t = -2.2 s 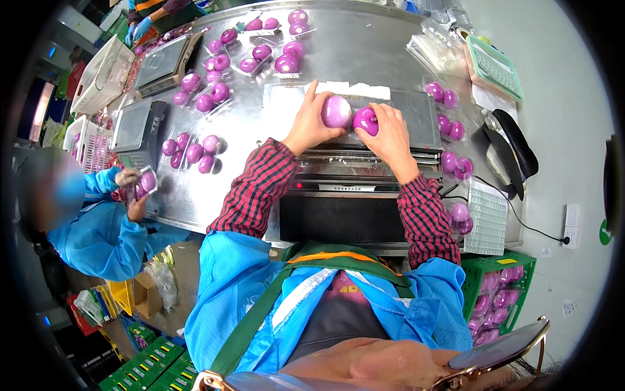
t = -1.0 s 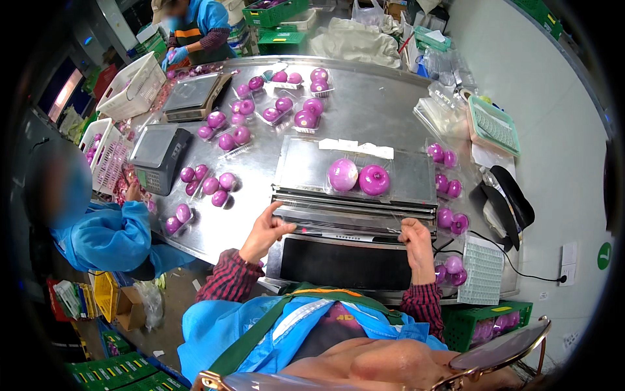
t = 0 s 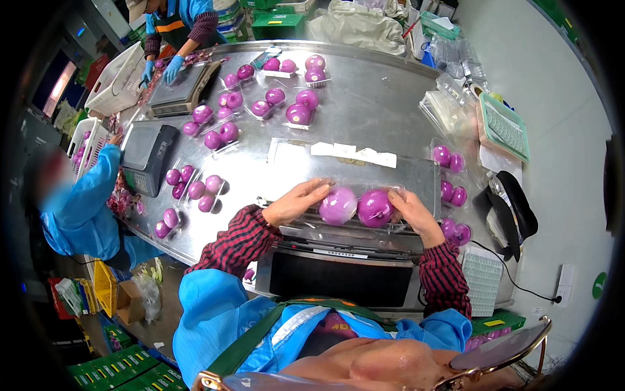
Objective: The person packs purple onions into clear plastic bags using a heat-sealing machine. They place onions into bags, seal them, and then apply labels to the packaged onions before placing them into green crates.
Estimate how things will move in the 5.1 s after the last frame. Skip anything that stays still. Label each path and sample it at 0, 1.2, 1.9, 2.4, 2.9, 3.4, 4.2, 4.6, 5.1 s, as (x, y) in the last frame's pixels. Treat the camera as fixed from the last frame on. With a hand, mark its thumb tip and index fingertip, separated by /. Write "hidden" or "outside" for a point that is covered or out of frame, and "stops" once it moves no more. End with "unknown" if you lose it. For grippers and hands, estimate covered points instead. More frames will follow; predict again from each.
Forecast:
clear tray of two purple onions: (356, 207) (320, 307) (330, 337) (387, 322) outside outside hidden hidden hidden
clear tray of two purple onions: (167, 224) (167, 224) (167, 224) (167, 224) (167, 224) (167, 224) (167, 224) (169, 225) (202, 242)
clear plastic wrap film: (356, 203) (320, 303) (336, 333) hidden hidden hidden hidden hidden hidden
left hand: (325, 187)/(332, 186) (274, 298)/(277, 302) (303, 319)/(324, 304) (355, 291)/(363, 291) (413, 355)/(418, 348) (416, 350)/(419, 343) (292, 250)/(296, 243) (161, 236)/(151, 234) (185, 255)/(183, 240)
right hand: (387, 196)/(379, 198) (375, 309)/(369, 316) (339, 325)/(330, 321) (410, 338)/(411, 314) outside outside (383, 265)/(379, 258) (265, 276)/(261, 273) (222, 244)/(229, 233)

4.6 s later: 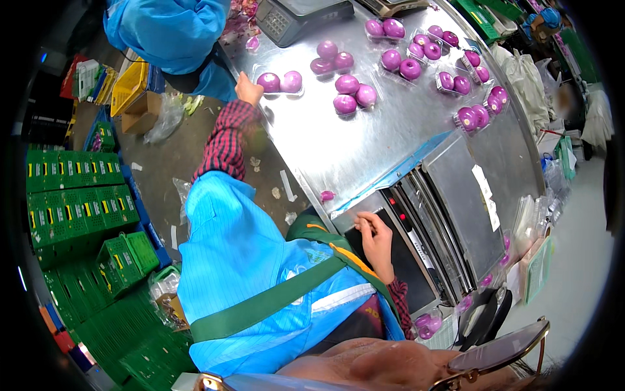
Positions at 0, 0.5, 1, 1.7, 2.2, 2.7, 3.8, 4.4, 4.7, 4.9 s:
clear tray of two purple onions: (279, 82) (304, 127) (365, 151) (467, 230) (466, 220) (462, 220) (461, 227) (397, 259) (373, 264) (371, 266)
clear plastic wrap film: hidden hidden hidden (447, 251) (447, 251) (441, 244) (479, 228) (409, 262) (385, 266) (384, 269)
left hand: (260, 84)/(250, 73) (274, 123)/(283, 107) (326, 144)/(338, 120) (459, 231)/(483, 206) (458, 227)/(477, 204) (413, 195)/(413, 181) (478, 198)/(474, 200) (411, 233)/(398, 242) (365, 230)/(354, 238) (349, 210)/(346, 219)
right hand: (363, 221)/(360, 214) (331, 151)/(340, 144) (385, 169)/(405, 156) (468, 247)/(491, 244) (462, 235)/(486, 222) (449, 277)/(456, 281) (489, 238)/(483, 231) (425, 271)/(407, 268) (396, 296)/(385, 298) (405, 307)/(393, 309)

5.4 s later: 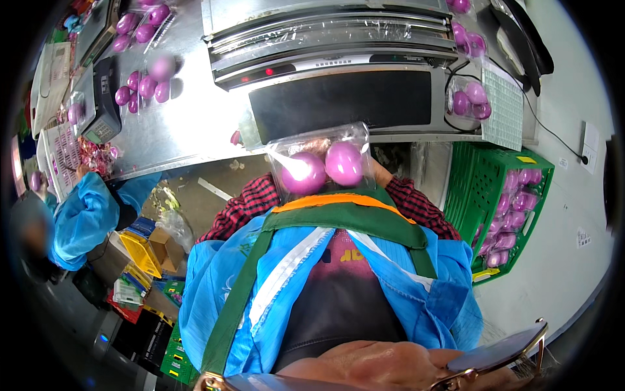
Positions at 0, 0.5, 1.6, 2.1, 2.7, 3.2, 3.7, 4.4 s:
clear tray of two purple onions: (322, 165) (358, 180) (478, 278) (470, 265) (472, 271) stops
sheet of green labels: (502, 106) (502, 106) (502, 106) (502, 106) (502, 106) (486, 95) (504, 104) (512, 99)
clear plastic wrap film: (322, 156) (372, 177) hidden hidden hidden hidden hidden hidden
left hand: (329, 152)/(335, 145) (320, 147)/(339, 149) (475, 250)/(496, 248) (475, 241)/(496, 241) (521, 159)/(522, 150) (485, 71)/(465, 45) (503, 95)/(493, 89) (506, 103)/(496, 87)
right hand: (338, 163)/(331, 159) (436, 165)/(395, 144) (489, 288)/(484, 284) (483, 260)/(479, 264) (488, 238)/(490, 236) stops

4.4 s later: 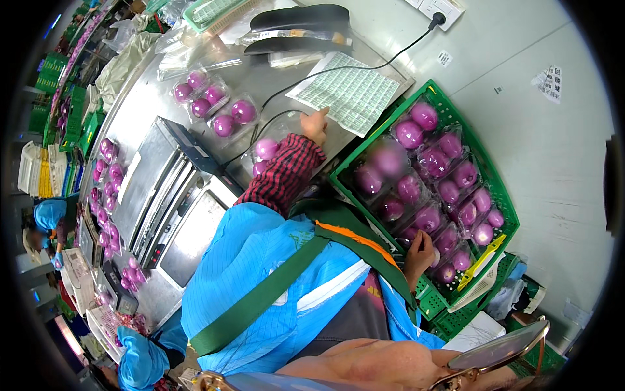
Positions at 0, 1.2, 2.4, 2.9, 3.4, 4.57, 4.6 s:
sheet of green labels: (344, 93) (388, 187) (365, 182) (373, 187) (375, 179) (340, 183) (342, 183)
left hand: (328, 109)/(313, 107) (353, 214)/(374, 212) (338, 138)/(355, 106) (350, 129)/(353, 119) (350, 130)/(350, 124) (351, 146)/(350, 142) (352, 146)/(351, 141)
right hand: (421, 233)/(421, 232) (411, 239)/(415, 234) (429, 162)/(439, 149) (436, 176)/(437, 164) (439, 175)/(442, 161) (387, 150)/(388, 143) (388, 151)/(389, 146)

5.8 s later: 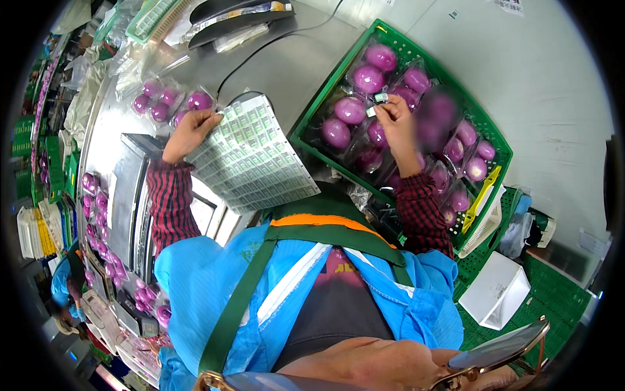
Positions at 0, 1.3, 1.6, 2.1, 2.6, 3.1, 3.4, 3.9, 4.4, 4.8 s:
sheet of green labels: (250, 156) (297, 144) (321, 141) (322, 144) (315, 139) (313, 141) (314, 145) (342, 157) (345, 159) (346, 151)
small green label sticker: (381, 98) hidden (369, 55) stops
left hand: (221, 118)/(220, 125) (297, 91)/(297, 88) (326, 86)/(322, 86) (318, 93)/(314, 95) (295, 93)/(293, 93) (280, 109)/(279, 98) (289, 112)/(290, 99) (351, 109)/(363, 89) (345, 106)/(360, 90) (338, 101)/(341, 89)
right hand: (375, 107)/(382, 97) (347, 63)/(348, 54) (346, 91)/(348, 85) (437, 81)/(443, 76) (432, 96)/(433, 90) (378, 129)/(383, 126) (392, 108)/(398, 101) (366, 110)/(365, 102) (380, 120)/(380, 116) (444, 104)/(445, 104)

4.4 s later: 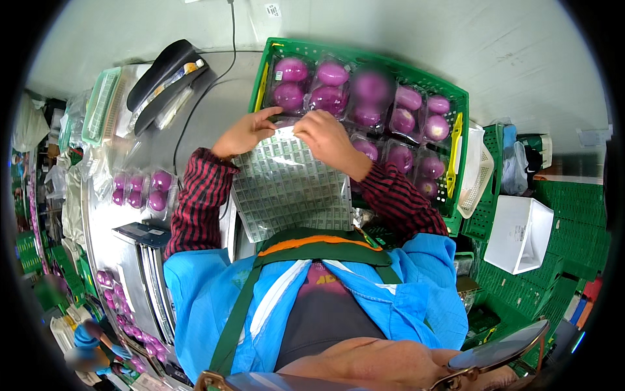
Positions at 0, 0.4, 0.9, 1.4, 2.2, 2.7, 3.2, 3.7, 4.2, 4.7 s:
sheet of green labels: (291, 183) (291, 174) (286, 175) (287, 184) (270, 181) (273, 181) (271, 178) (283, 177) (304, 185) (303, 180)
left hand: (272, 135)/(282, 113) (263, 134)/(263, 120) (250, 147)/(250, 137) (260, 138)/(263, 139) (226, 153)/(231, 159) (229, 152)/(234, 158) (225, 160)/(227, 152) (242, 154)/(243, 143) (293, 142)/(298, 130) (269, 136)/(273, 126)
right hand: (304, 134)/(302, 131) (373, 84)/(375, 83) (334, 92)/(335, 83) (280, 137)/(273, 130) (366, 148)/(367, 135) (361, 149)/(358, 132) (405, 135)/(406, 130) (400, 153)/(403, 149) (322, 137)/(319, 122) (308, 133)/(305, 124)

